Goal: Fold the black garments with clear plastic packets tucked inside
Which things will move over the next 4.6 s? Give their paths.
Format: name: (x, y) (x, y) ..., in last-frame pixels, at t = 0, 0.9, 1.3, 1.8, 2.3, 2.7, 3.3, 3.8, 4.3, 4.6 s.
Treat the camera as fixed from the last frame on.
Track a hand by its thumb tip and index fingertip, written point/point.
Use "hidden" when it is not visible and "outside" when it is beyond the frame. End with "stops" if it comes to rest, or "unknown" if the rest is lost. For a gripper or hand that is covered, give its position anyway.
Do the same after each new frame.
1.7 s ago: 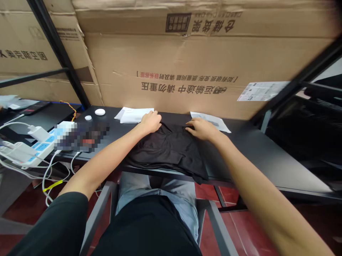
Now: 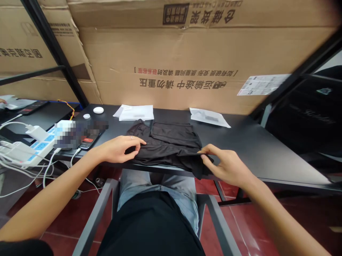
black garment: (167, 142) (165, 135) (163, 136) (168, 138) (164, 137) (172, 134) (175, 138) (178, 138) (186, 133) (208, 129)
translucent white plastic packet: (136, 113) (136, 113) (136, 113) (136, 113) (136, 113) (136, 113) (136, 113) (136, 113) (139, 113) (171, 132)
left hand: (136, 151)/(137, 154) (138, 134)/(141, 131) (129, 135)/(133, 134) (164, 132)/(174, 129) (154, 141)/(151, 133) (165, 132)/(173, 123) (173, 136)/(163, 138) (173, 123)/(172, 124) (134, 114)/(135, 115) (157, 134)/(159, 132)

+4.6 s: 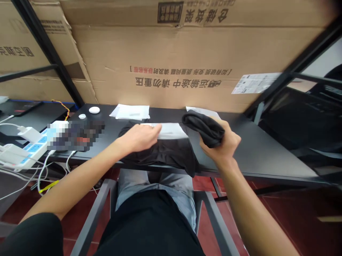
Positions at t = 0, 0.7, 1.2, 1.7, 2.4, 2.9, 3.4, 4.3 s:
black garment: (204, 127) (169, 141) (173, 136) (166, 142) hidden hidden hidden hidden
translucent white plastic packet: (167, 131) (168, 125) (170, 125) (170, 135) (170, 136) (167, 134) (164, 134) (207, 110)
left hand: (154, 133)/(155, 131) (155, 134)/(159, 133) (159, 130)/(163, 134) (151, 137)/(145, 147) (153, 141)/(146, 145) (153, 138)/(143, 141) (148, 130)/(135, 134) (145, 134)/(145, 133)
right hand: (200, 132)/(200, 116) (181, 143)/(160, 134) (177, 135)/(175, 132) (168, 145)/(172, 150) (153, 146)/(157, 143) (162, 142)/(163, 147) (180, 145)/(178, 138) (201, 116)/(201, 110)

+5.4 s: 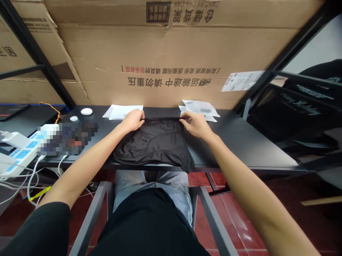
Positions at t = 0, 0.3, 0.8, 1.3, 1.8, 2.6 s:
left hand: (142, 120)/(144, 119) (140, 125)/(141, 125) (129, 158)/(134, 149) (125, 144)/(126, 144) (135, 138)/(137, 134) (135, 129)/(143, 128)
right hand: (181, 120)/(179, 119) (184, 130)/(182, 129) (185, 164)/(181, 155) (191, 149)/(192, 153) (178, 139)/(177, 139) (151, 146)/(144, 142)

